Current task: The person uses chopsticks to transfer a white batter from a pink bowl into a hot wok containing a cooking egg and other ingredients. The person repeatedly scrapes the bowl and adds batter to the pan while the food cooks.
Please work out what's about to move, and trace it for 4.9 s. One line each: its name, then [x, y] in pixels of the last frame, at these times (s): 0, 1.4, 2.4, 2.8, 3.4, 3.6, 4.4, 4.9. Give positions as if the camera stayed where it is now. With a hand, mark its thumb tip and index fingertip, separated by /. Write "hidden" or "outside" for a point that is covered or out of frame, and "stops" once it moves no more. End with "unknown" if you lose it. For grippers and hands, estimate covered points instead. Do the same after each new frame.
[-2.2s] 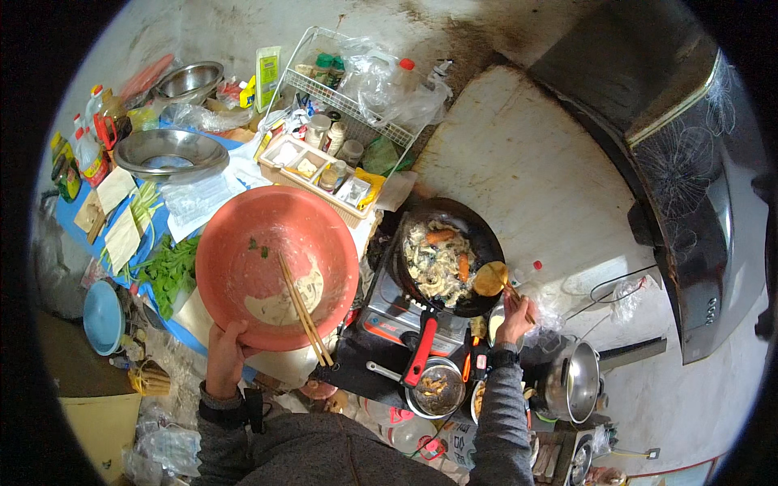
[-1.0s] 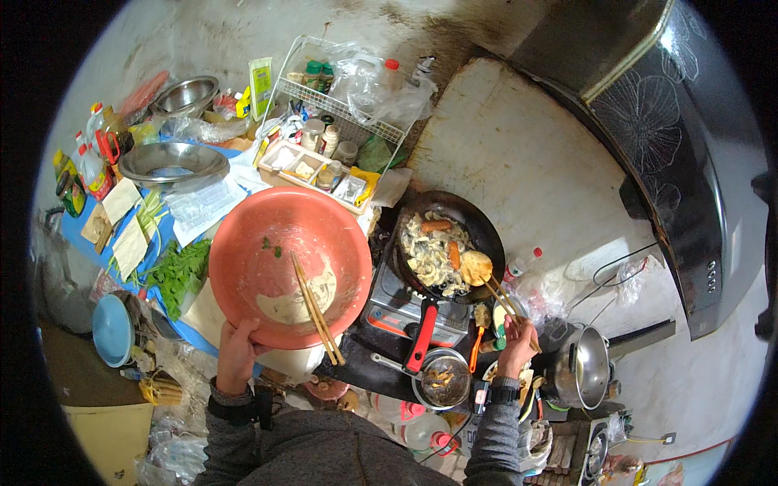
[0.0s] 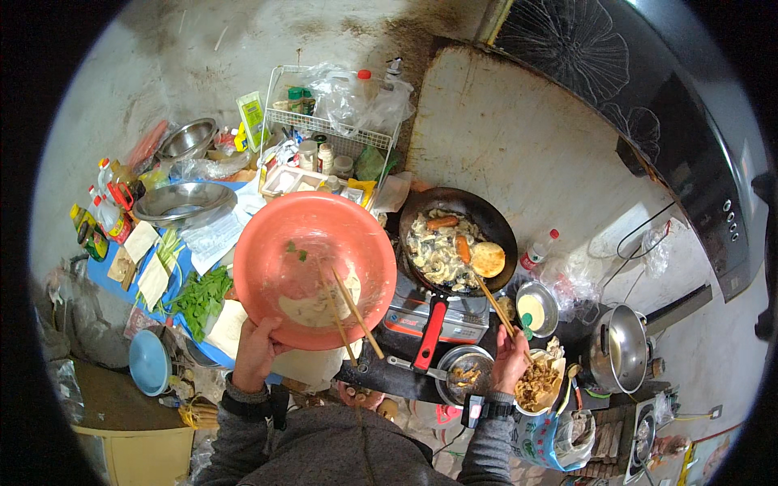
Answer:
pink plastic bowl: [315, 270] [295, 296] [293, 294] [293, 290] [284, 275] [281, 266] [272, 244] [270, 244]
pair of wooden chopsticks: [501, 316] [478, 270] [468, 265] [468, 263] [483, 257] [484, 245] [460, 221] [465, 224]
pair of wooden chopsticks with batter-coated tips: [349, 313] [334, 330] [332, 330] [332, 325] [323, 311] [315, 304] [297, 278] [297, 278]
round golden fried cake: [487, 259] [484, 254] [477, 255] [476, 255] [475, 259] [469, 258] stops
left hand: [274, 318]/[279, 307] [267, 350]/[270, 338] [263, 349]/[265, 337] [263, 345]/[265, 333] [254, 330]/[258, 318] [251, 321]/[254, 309] [246, 296]/[250, 286] [245, 298]/[249, 285]
right hand: [522, 332]/[515, 327] [481, 273]/[483, 268] [476, 273]/[478, 269] [476, 274]/[477, 271] [490, 260]/[492, 259] [480, 240]/[481, 240] [468, 216]/[469, 215] [470, 222]/[473, 221]

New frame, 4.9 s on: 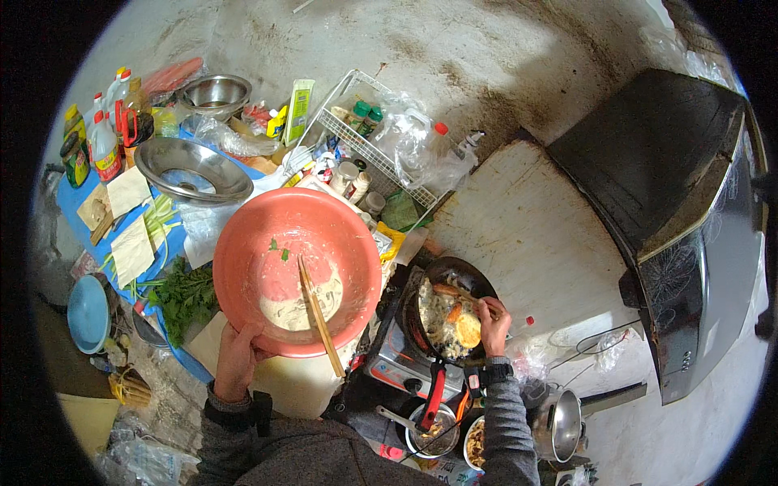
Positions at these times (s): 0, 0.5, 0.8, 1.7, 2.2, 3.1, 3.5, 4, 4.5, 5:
pink plastic bowl: [297, 272] [296, 270] [299, 271] [312, 277] [319, 283] [323, 288] [314, 283] stops
pair of wooden chopsticks: [474, 301] [464, 304] [473, 312] [482, 375] [472, 382] [481, 358] [473, 321] stops
pair of wooden chopsticks with batter-coated tips: [320, 318] [319, 317] [321, 315] [332, 325] [339, 331] [340, 334] [334, 329] stops
left hand: [256, 324]/[258, 308] [256, 321]/[260, 306] [259, 319]/[263, 307] [267, 325]/[272, 312] [277, 330]/[281, 315] [282, 333]/[283, 317] [273, 330]/[274, 313] stops
right hand: [480, 302]/[481, 301] [472, 306]/[473, 305] [480, 310]/[480, 311] [510, 397]/[499, 392] [492, 411]/[481, 403] [503, 376]/[495, 374] [484, 322]/[484, 324] stops

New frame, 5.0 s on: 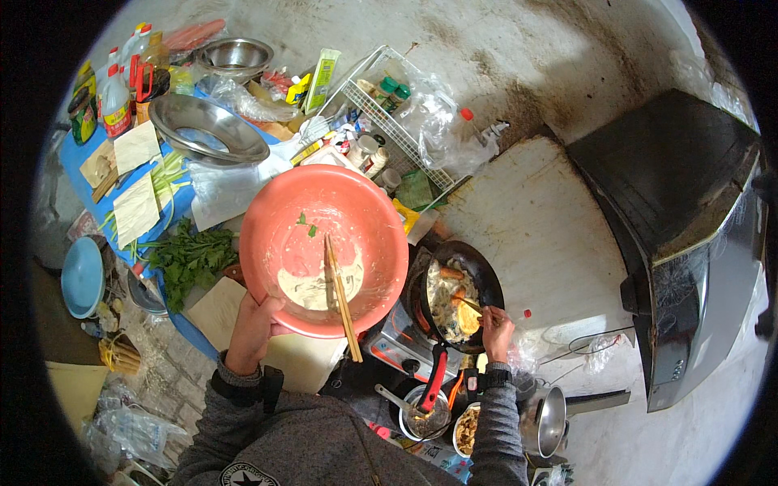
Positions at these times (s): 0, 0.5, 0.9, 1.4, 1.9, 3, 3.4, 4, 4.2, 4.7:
pink plastic bowl: [323, 250] [322, 250] [320, 248] [315, 246] [318, 246] [392, 273] [393, 279] [393, 279] [395, 281] [416, 276]
pair of wooden chopsticks: [477, 307] [481, 304] [468, 283] [468, 280] [484, 295] [470, 375] [454, 429] [412, 421] [413, 420] [419, 418]
pair of wooden chopsticks with batter-coated tips: [342, 299] [340, 297] [340, 296] [336, 293] [338, 293] [394, 321] [390, 325] [389, 328] [391, 329] [415, 324]
left hand: [278, 298]/[280, 281] [276, 298]/[278, 279] [276, 298]/[277, 278] [272, 295]/[275, 278] [275, 297]/[277, 278] [341, 300]/[341, 285] [341, 298]/[345, 290] [338, 299]/[341, 288] [341, 302]/[343, 289] [366, 304]/[368, 292]
right hand: [487, 309]/[487, 309] [488, 305]/[488, 305] [476, 285]/[478, 285] [475, 281]/[477, 280] [502, 303]/[500, 303] [489, 407]/[482, 400] [442, 446]/[450, 437] [393, 436]/[402, 425] [396, 438]/[405, 426] [450, 402]/[478, 380]

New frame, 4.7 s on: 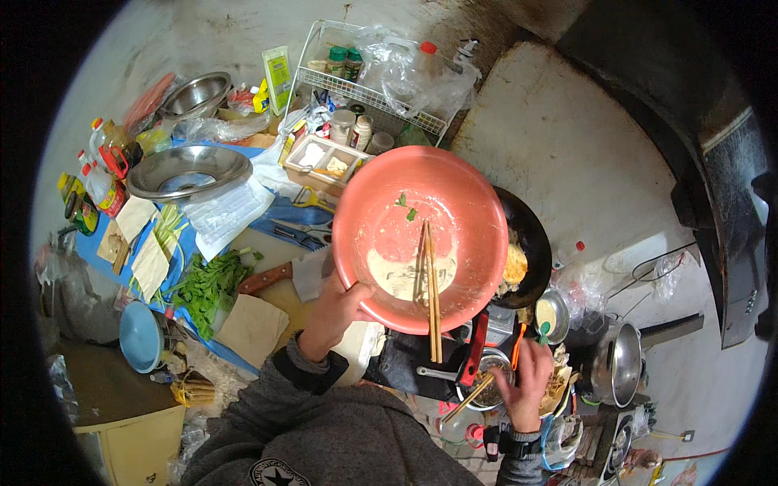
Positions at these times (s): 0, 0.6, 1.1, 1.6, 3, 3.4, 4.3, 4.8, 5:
pair of wooden chopsticks with batter-coated tips: [432, 293] [486, 300] [469, 316] [497, 318] [500, 315] [499, 312] [508, 318] stops
left hand: [369, 285]/[373, 270] [378, 293]/[371, 260] stops
right hand: [496, 371]/[521, 343] [514, 318]/[515, 311] [476, 331]/[487, 320] [514, 322]/[514, 324] [516, 316]/[509, 322] [527, 315]/[521, 317] [525, 321]/[523, 324] stops

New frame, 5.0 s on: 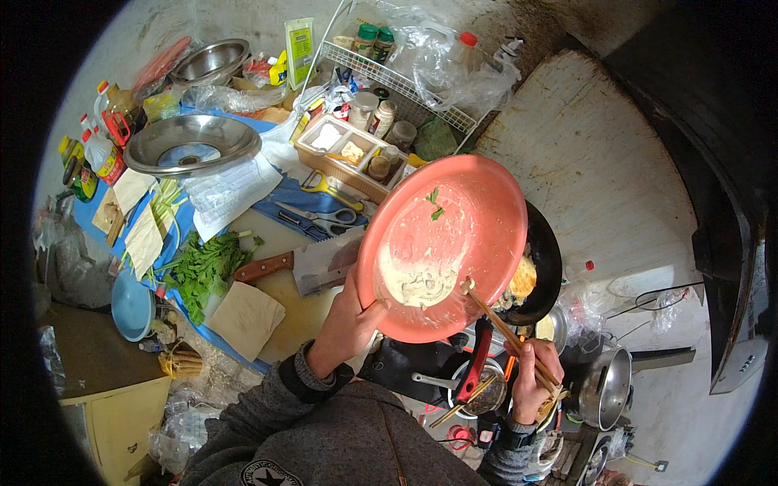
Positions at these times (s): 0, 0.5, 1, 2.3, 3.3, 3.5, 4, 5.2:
pink plastic bowl: [441, 248] [424, 236] [397, 219] [423, 229] [438, 240] [435, 239] [429, 234] [404, 222]
pair of wooden chopsticks with batter-coated tips: [514, 340] [524, 342] [550, 339] [506, 324] [496, 330] [505, 325] [507, 334] [522, 324]
left hand: [384, 302]/[372, 258] [372, 296]/[365, 260] [348, 277]/[344, 256] [369, 290]/[360, 253] [382, 295]/[378, 261] [378, 297]/[372, 255] [376, 294]/[368, 253] [356, 277]/[353, 262]
right hand: [529, 344]/[526, 346] [549, 351]/[541, 350] [571, 348]/[565, 347] [537, 341]/[536, 343] [512, 332]/[510, 336] [533, 337]/[528, 337] [522, 345]/[524, 345] [532, 331]/[528, 334]

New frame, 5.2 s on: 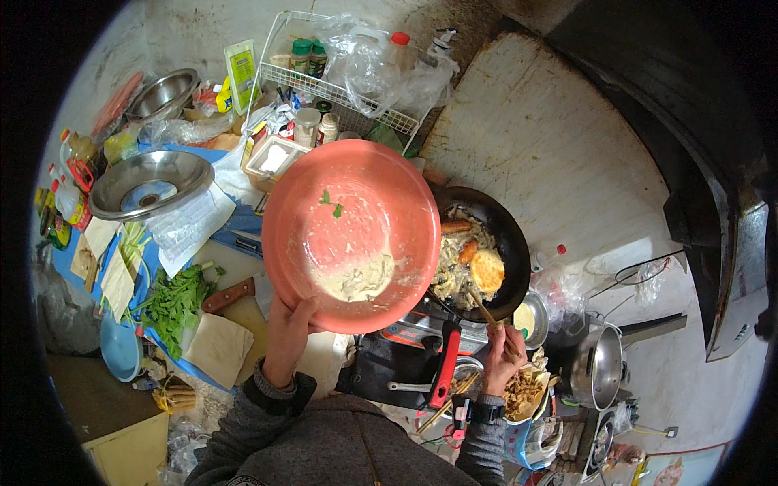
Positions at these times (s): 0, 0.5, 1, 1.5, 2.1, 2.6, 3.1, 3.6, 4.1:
pink plastic bowl: [351, 236] [364, 239] [384, 249] [373, 244] [370, 244] [374, 246] [359, 240] [355, 236] [366, 239]
pair of wooden chopsticks with batter-coated tips: [491, 321] [509, 329] [460, 330] [480, 332] [490, 329] [491, 328] [522, 324] [498, 313] [519, 316]
left hand: [310, 296]/[307, 282] [321, 304]/[312, 274] [334, 314]/[324, 277] [330, 310]/[320, 276] [328, 309]/[316, 274] [330, 311]/[319, 276] [315, 306]/[308, 279] [313, 304]/[305, 277] [323, 305]/[312, 274]
right hand: [503, 326]/[500, 330] [533, 339]/[524, 339] [482, 332]/[479, 335] [512, 337]/[507, 337] [518, 337]/[512, 337] [518, 335]/[512, 336] [546, 336]/[539, 336] [509, 317]/[508, 318] [541, 323]/[536, 322]

